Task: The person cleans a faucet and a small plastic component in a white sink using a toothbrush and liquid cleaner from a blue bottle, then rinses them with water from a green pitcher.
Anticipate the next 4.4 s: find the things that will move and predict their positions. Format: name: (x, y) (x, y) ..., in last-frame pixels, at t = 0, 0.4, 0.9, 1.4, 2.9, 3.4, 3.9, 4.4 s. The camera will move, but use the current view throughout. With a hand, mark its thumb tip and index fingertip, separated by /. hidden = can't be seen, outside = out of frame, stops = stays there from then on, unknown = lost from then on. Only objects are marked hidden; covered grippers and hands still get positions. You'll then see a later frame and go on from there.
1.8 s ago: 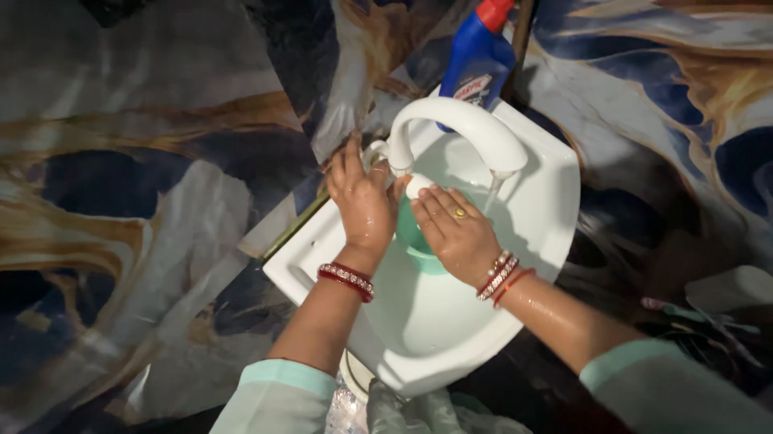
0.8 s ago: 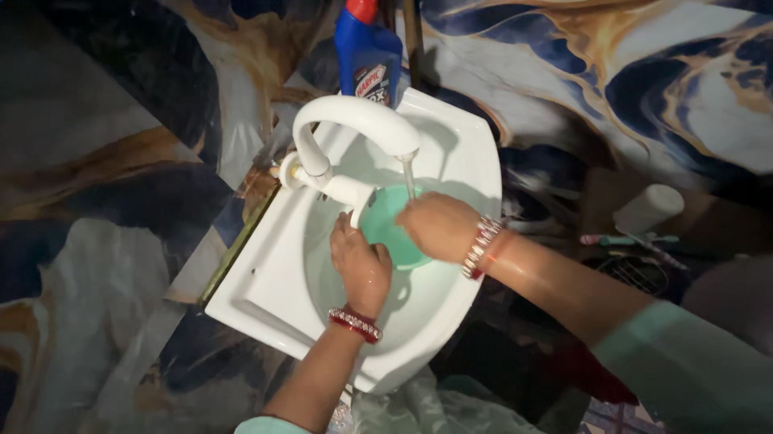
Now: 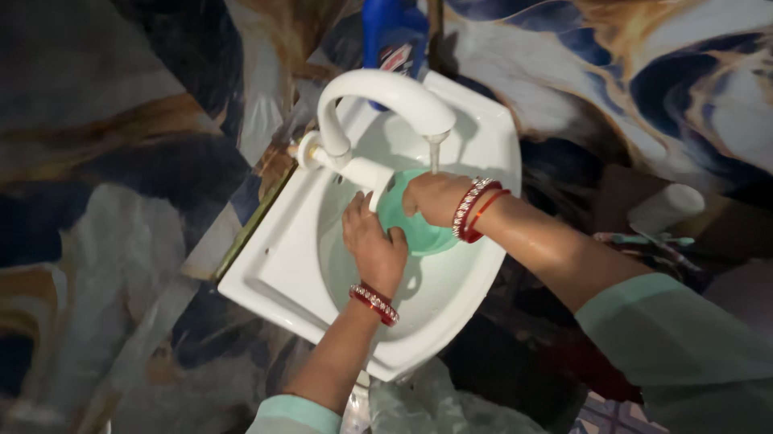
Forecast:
green plastic pitcher: (418, 219) (417, 220) (421, 213) (414, 227) (411, 211) (410, 204) (405, 201) (490, 249)
left hand: (392, 229)/(370, 194) (386, 221)/(372, 195) (383, 220)/(369, 194) (379, 224)/(366, 193) (308, 158)/(301, 146) (311, 137)/(307, 136) (311, 134)/(305, 133) (321, 160)/(308, 150)
right hand: (431, 205)/(412, 210) (426, 198)/(408, 201) (441, 184)/(417, 182) (373, 204)/(366, 157) (458, 231)/(446, 222) (453, 227)/(444, 216) (445, 224)/(439, 215) (492, 228)/(506, 215)

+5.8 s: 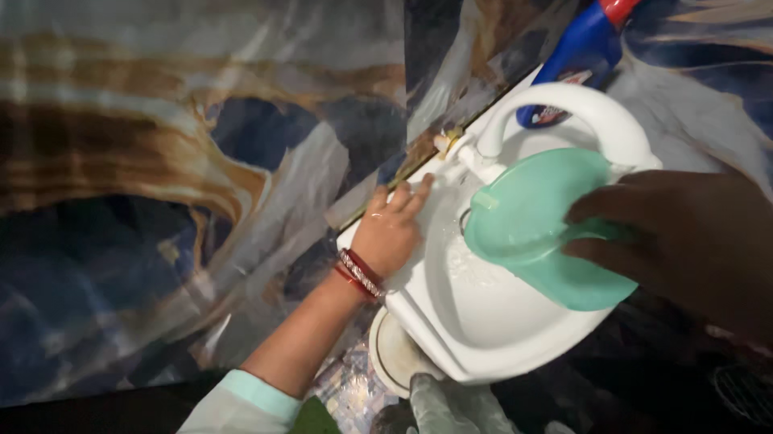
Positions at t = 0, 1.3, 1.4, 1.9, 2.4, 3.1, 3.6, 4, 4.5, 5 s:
green plastic pitcher: (546, 223) (491, 282) (531, 300) (644, 240) (511, 229) (499, 226) (506, 235) (508, 238) (487, 238) (487, 238)
left hand: (416, 230)/(414, 210) (408, 344)/(416, 283) (441, 365)/(451, 305) (548, 323)/(532, 317) (434, 273)/(446, 264) (433, 255)/(445, 245) (452, 258)/(484, 230) (459, 277)/(482, 222) (460, 273)/(490, 235) (466, 257)/(491, 237)
right hand: (559, 250)/(564, 218) (515, 317)/(493, 298) (563, 335)/(533, 311) (600, 278)/(589, 269) (560, 259)/(546, 243) (561, 236)/(542, 205) (559, 247)/(543, 238) (575, 254)/(547, 251) (490, 215)/(512, 168) (539, 176)/(521, 184)

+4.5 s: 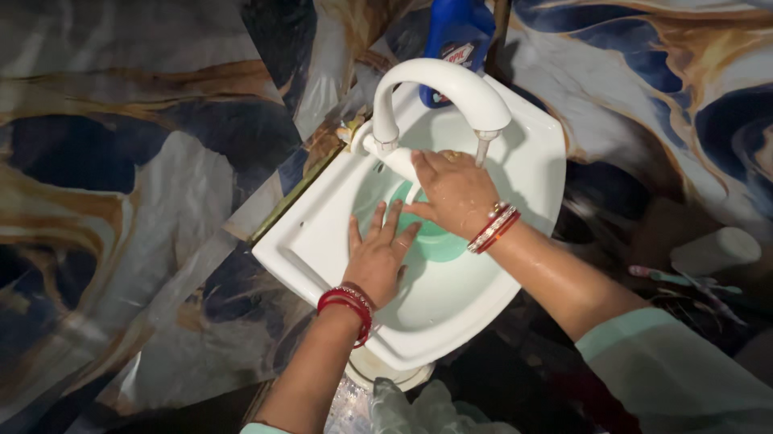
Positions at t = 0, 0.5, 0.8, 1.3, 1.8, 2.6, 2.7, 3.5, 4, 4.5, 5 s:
left hand: (396, 273)/(416, 226) (399, 253)/(418, 226) (403, 253)/(424, 227) (434, 249)/(455, 227) (695, 293)/(735, 276) (682, 340)/(687, 335) (673, 340)/(669, 336) (639, 343)/(641, 338) (659, 310)/(678, 300) (703, 312)/(742, 299) (709, 301)/(768, 273)
right hand: (408, 208)/(416, 153) (447, 153)/(434, 164) (555, 200)/(555, 187) (544, 236)/(540, 221) (695, 294)/(702, 290) (712, 322)/(716, 333) (709, 322)/(715, 333) (747, 323)/(759, 342) (713, 348)/(730, 347) (733, 330)/(757, 343) (712, 330)/outside

